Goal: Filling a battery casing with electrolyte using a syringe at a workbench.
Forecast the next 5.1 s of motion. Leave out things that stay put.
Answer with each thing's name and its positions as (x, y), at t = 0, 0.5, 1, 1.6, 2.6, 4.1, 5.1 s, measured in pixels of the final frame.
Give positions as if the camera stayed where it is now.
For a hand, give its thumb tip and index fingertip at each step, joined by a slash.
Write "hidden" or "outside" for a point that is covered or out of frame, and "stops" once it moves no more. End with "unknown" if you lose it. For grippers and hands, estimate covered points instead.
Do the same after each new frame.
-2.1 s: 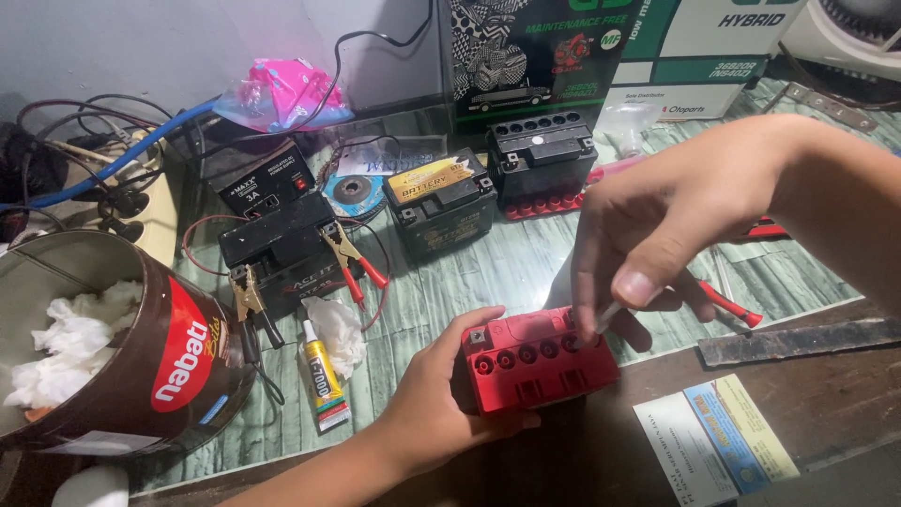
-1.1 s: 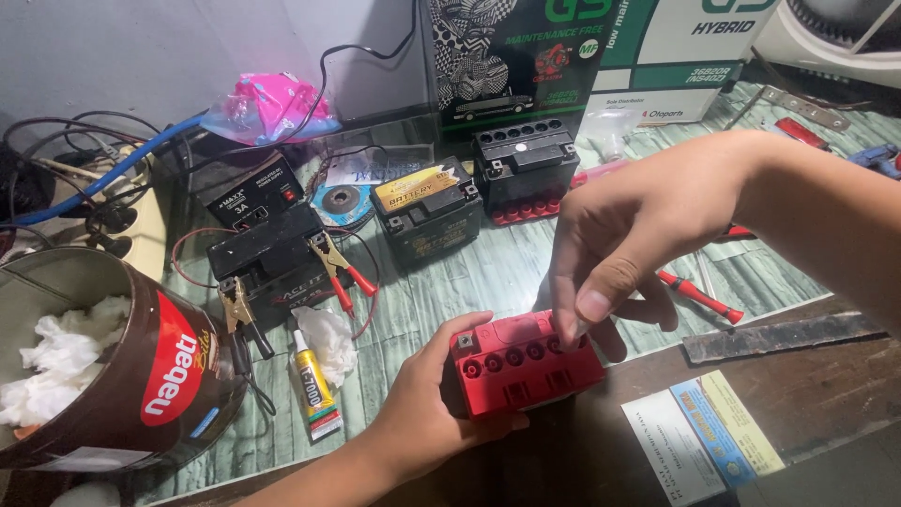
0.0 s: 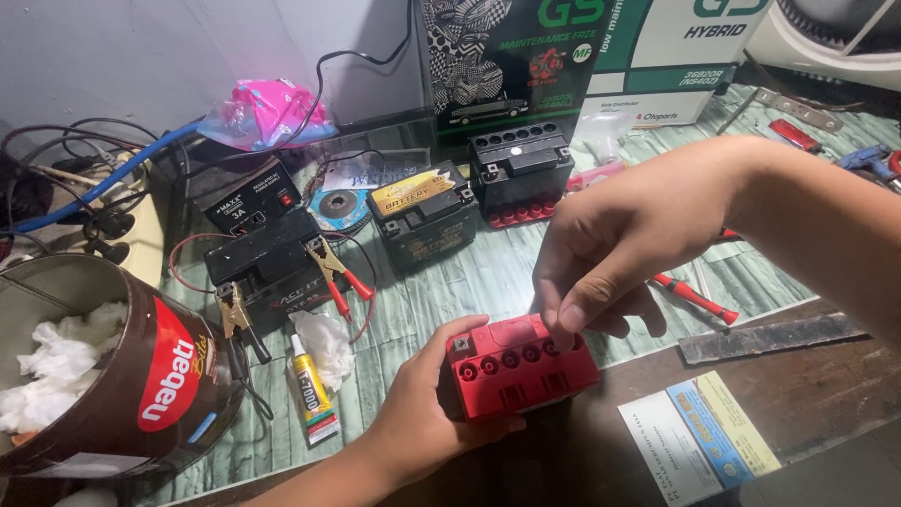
thin clear plastic syringe: (562, 335) (566, 321) (736, 174) (651, 186) (635, 188) (635, 192) (651, 185)
red battery casing: (522, 365) (528, 363) (615, 338) stops
left hand: (521, 429)/(487, 323) (524, 427)/(471, 306) (627, 413)/(596, 285) (713, 336)/(682, 191) (677, 334)/(659, 196) (654, 336)/(611, 228) (640, 226)/(613, 187)
right hand: (568, 325)/(584, 339) (576, 301)/(570, 331) (838, 76)/(765, 107) (650, 169)/(709, 158) (625, 160)/(705, 186) (621, 136)/(713, 152) (663, 128)/(764, 146)

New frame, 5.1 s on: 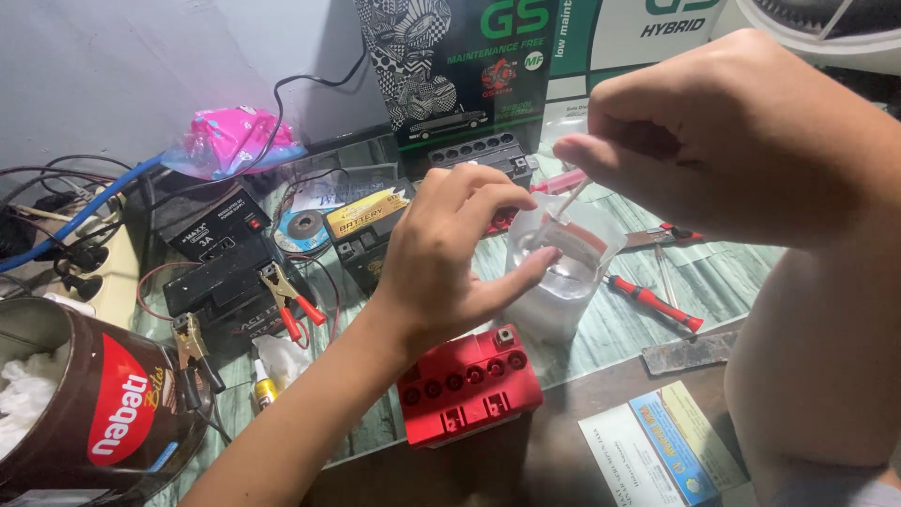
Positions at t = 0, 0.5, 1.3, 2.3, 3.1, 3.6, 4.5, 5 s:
thin clear plastic syringe: (565, 208) (562, 216) (560, 252) (715, 290) (665, 324) (699, 302) (574, 280) (514, 305)
left hand: (555, 251)/(527, 211) (551, 246)/(545, 233) (557, 267)/(549, 249) (390, 393)/(428, 330) (474, 444)/(420, 350) (473, 439)/(436, 353) (467, 444)/(436, 355) (468, 445)/(437, 353)
right hand: (570, 151)/(670, 165) (598, 258)/(552, 231) (581, 247)/(542, 253) (896, 284)/(678, 278) (853, 410)/(653, 301) (836, 333)/(666, 283) (625, 176)/(571, 306) (524, 236)/(520, 332)

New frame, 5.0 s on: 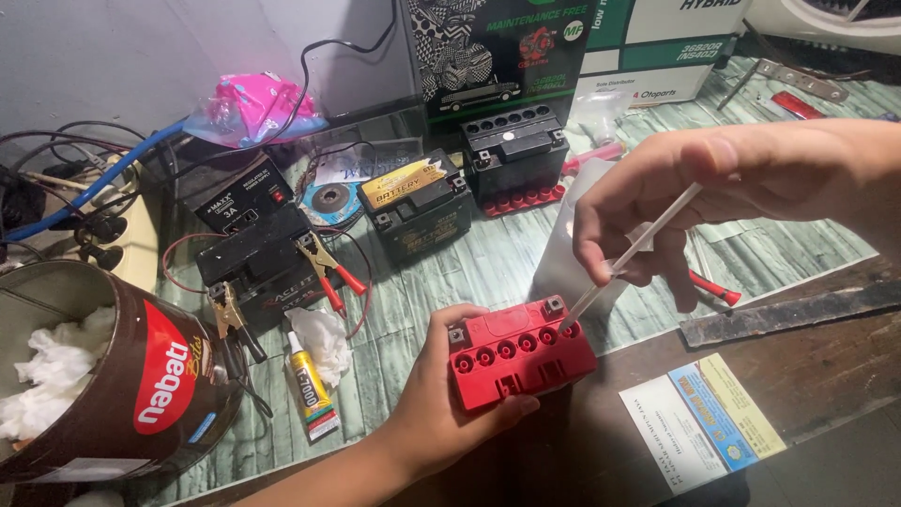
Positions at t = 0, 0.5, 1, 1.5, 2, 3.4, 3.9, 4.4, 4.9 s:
thin clear plastic syringe: (633, 249) (593, 278) (587, 277) (602, 254) (592, 273) (588, 293) (572, 305) (572, 315) (574, 321)
right hand: (705, 156)/(609, 287) (637, 204)/(590, 310) (612, 199)/(582, 301) (647, 164)/(599, 290) (611, 211)/(587, 307) (603, 237)/(579, 319) (577, 269)/(564, 341) (597, 289)/(568, 336) (600, 329)/(584, 339)

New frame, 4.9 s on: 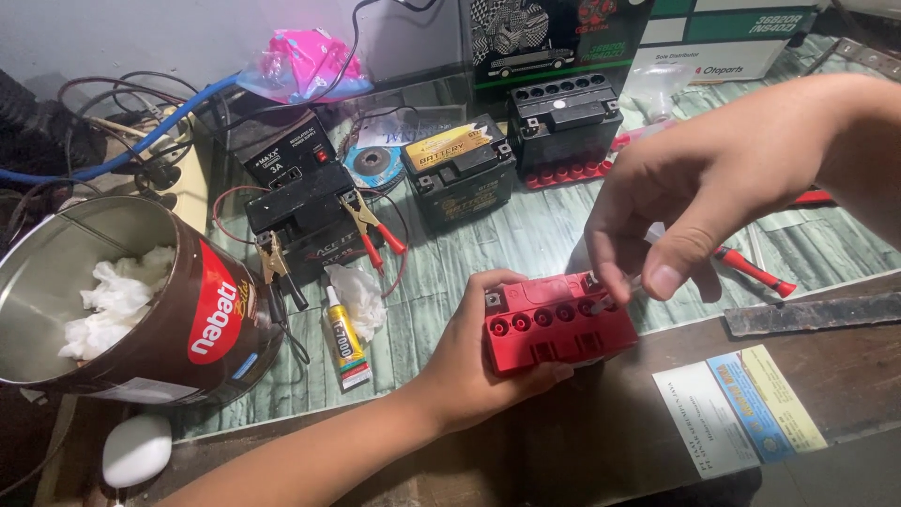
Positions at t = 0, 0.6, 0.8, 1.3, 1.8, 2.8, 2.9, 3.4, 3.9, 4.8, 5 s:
thin clear plastic syringe: (624, 289) (604, 303) (612, 296) (700, 209) (732, 179) (675, 152) (682, 149) (680, 162) (666, 163) (681, 151) (684, 151)
left hand: (562, 379)/(521, 289) (562, 379)/(520, 290) (563, 380)/(523, 289) (562, 378)/(522, 293) (549, 372)/(520, 285) (690, 343)/(686, 151) (685, 339)/(683, 152) (688, 332)/(699, 158) (671, 315)/(658, 175) (673, 315)/(679, 162) (674, 317)/(673, 167)
right hand: (653, 296)/(631, 309) (623, 304)/(626, 307) (628, 286)/(636, 304) (796, 209)/(755, 224) (775, 168)/(783, 146) (675, 135)/(678, 136) (681, 129)/(668, 120) (674, 137)/(663, 119) (673, 156)/(668, 97) (704, 118)/(711, 21) (712, 111)/(714, 18)

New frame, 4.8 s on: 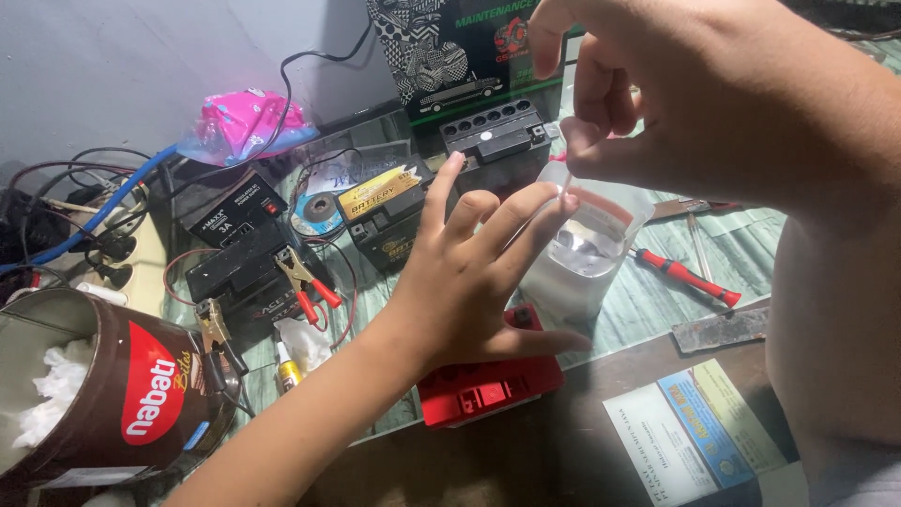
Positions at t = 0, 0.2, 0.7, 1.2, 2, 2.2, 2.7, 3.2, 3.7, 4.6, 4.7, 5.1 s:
thin clear plastic syringe: (566, 190) (568, 190) (565, 178) (585, 177) (658, 228) (677, 244) (691, 309) (748, 267) (658, 291) (583, 296) (574, 300) (530, 310)
left hand: (587, 352)/(568, 200) (586, 355)/(564, 204) (567, 257)/(549, 177) (565, 227)/(564, 212) (542, 278)/(539, 202) (427, 351)/(455, 269) (485, 438)/(437, 315) (478, 435)/(444, 331) stops
right hand: (584, 154)/(563, 65) (590, 147)/(567, 62) (602, 100)/(616, 88) (606, 173)/(564, 134) (709, 261)/(629, 239) (753, 296)/(646, 248) (741, 429)/(670, 295) (851, 311)/(714, 261) (713, 148)/(655, 331) (559, 218)/(615, 305) (543, 221)/(584, 320) (482, 250)/(527, 346)

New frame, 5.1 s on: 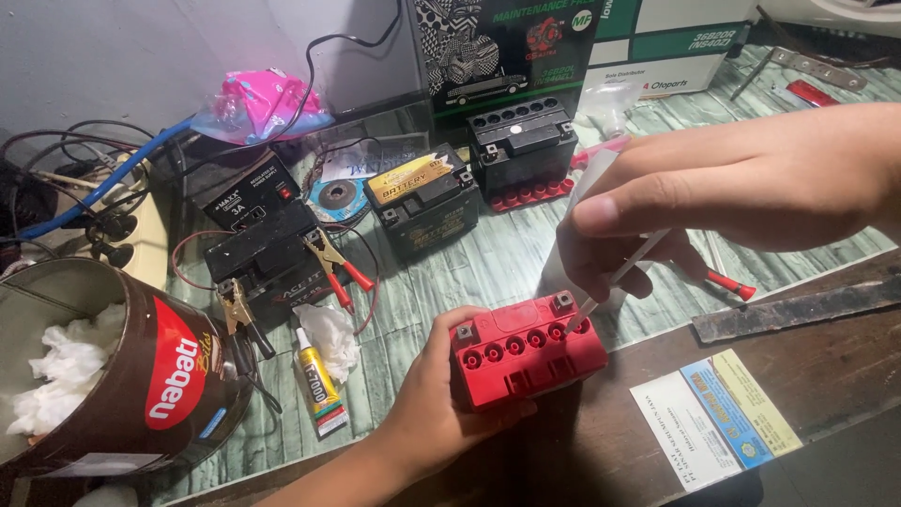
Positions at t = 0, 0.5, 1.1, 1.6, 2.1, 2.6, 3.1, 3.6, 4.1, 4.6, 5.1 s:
thin clear plastic syringe: (619, 275) (607, 281) (597, 281) (598, 275) (596, 292) (589, 293) (605, 275) (603, 279) (595, 290) (602, 298) (587, 290)
right hand: (581, 213)/(604, 314) (563, 232)/(609, 326) (545, 240)/(594, 344) (544, 241)/(605, 336) (564, 269)/(601, 342) (570, 268)/(602, 341) (524, 240)/(604, 339) (525, 243)/(579, 346) (538, 287)/(616, 338) (601, 343)/(620, 350) (506, 290)/(616, 314)

